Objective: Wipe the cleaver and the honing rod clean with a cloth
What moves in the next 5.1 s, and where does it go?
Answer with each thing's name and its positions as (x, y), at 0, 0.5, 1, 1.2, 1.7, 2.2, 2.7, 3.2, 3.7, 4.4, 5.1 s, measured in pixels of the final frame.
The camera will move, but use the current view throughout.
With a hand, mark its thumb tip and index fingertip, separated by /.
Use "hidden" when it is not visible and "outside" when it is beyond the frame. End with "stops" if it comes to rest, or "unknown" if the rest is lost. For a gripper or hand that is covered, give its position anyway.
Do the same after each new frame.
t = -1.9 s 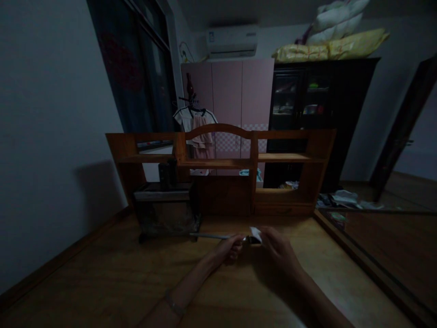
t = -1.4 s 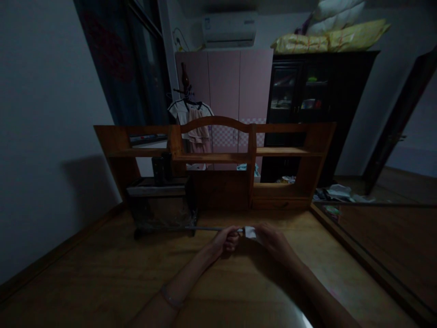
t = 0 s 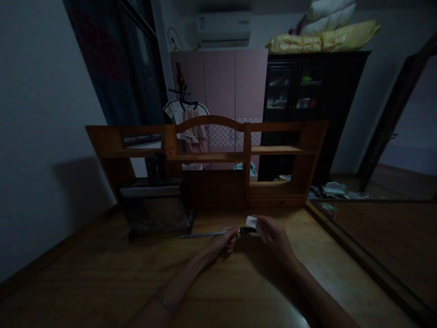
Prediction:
white cloth: (253, 223) (250, 229) (269, 222) (269, 222) (268, 221) (252, 229) (247, 229) (251, 228) stops
right hand: (261, 226)/(253, 219) (259, 233)/(249, 223) (272, 217)/(268, 218) (273, 218)/(269, 221) (273, 217)/(270, 218) (260, 231)/(249, 226) (258, 237)/(244, 226) (263, 237)/(247, 227) unknown

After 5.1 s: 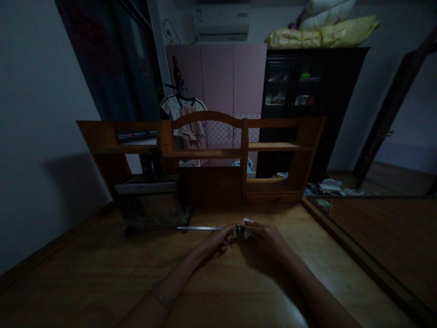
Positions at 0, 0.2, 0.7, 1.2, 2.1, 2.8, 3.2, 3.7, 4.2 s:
white cloth: (248, 227) (249, 228) (249, 228) (250, 229) (250, 229) (249, 229) (249, 229) (261, 221) (250, 227)
right hand: (254, 232)/(242, 226) (256, 232)/(244, 227) (256, 233)/(244, 229) (256, 234)/(244, 230) (257, 235)/(244, 232) (257, 235)/(244, 231) (256, 235)/(243, 231) (265, 216)/(260, 208) (254, 222)/(252, 220)

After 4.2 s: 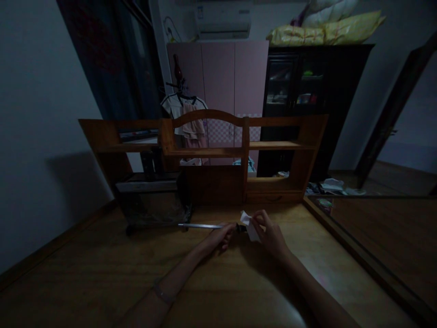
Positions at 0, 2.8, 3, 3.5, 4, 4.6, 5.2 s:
white cloth: (251, 226) (244, 231) (246, 230) (263, 219) (257, 229) (258, 241) hidden
left hand: (236, 223)/(231, 232) (236, 224)/(231, 233) (235, 224)/(230, 234) (235, 224)/(229, 232) (232, 221)/(223, 230) (234, 223)/(226, 231) (229, 219)/(220, 227)
right hand: (254, 221)/(253, 218) (250, 232)/(242, 226) (252, 232)/(246, 229) (267, 215)/(262, 214) (254, 224)/(250, 229) (257, 221)/(255, 233) unknown

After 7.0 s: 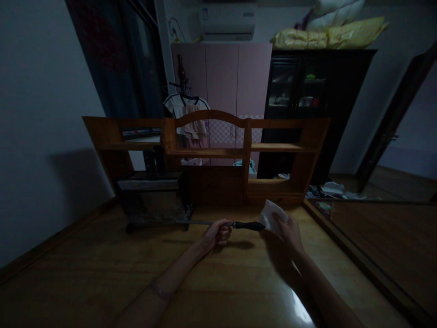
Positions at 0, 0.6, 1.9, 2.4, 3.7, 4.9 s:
white cloth: hidden (267, 217) (264, 228) (263, 227) (253, 224) (257, 219)
left hand: (230, 221)/(219, 229) (230, 220)/(220, 229) (233, 220)/(226, 230) (234, 223)/(225, 232) (238, 230)/(232, 237) (240, 231)/(237, 238)

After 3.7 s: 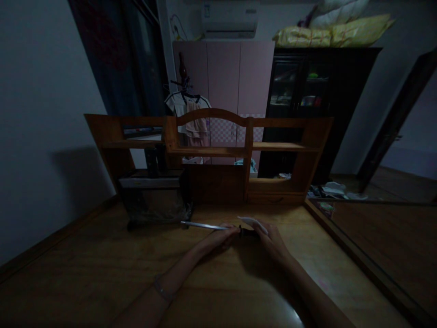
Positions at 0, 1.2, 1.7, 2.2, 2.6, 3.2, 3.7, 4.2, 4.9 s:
white cloth: (254, 223) (258, 219) (256, 222) (254, 226) (257, 221) (255, 223) (256, 220) (261, 217) (255, 221)
right hand: (256, 223)/(245, 217) (259, 220)/(250, 211) (256, 225)/(247, 216) (255, 226)/(245, 225) (263, 218)/(256, 218) (260, 222)/(251, 223) (260, 222)/(251, 219) stops

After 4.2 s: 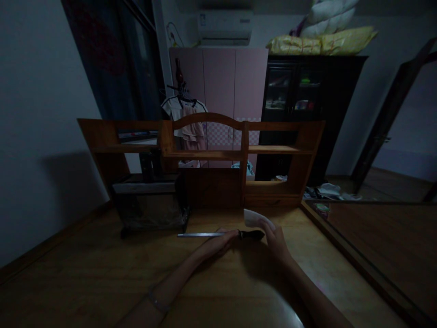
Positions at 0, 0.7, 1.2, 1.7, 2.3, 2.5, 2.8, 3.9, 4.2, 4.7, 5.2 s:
white cloth: (258, 220) (252, 224) (265, 219) (248, 226) (248, 228) (255, 218) (257, 217) (253, 225) (252, 227) (253, 228) (249, 228)
right hand: (260, 221)/(252, 219) (258, 223)/(250, 222) (274, 213)/(267, 210) (252, 228)/(244, 218) (251, 230)/(241, 223) (259, 222)/(251, 212) (260, 221)/(253, 209) (256, 228)/(247, 221) (256, 229)/(247, 220) (256, 228)/(247, 224) (254, 230)/(244, 224)

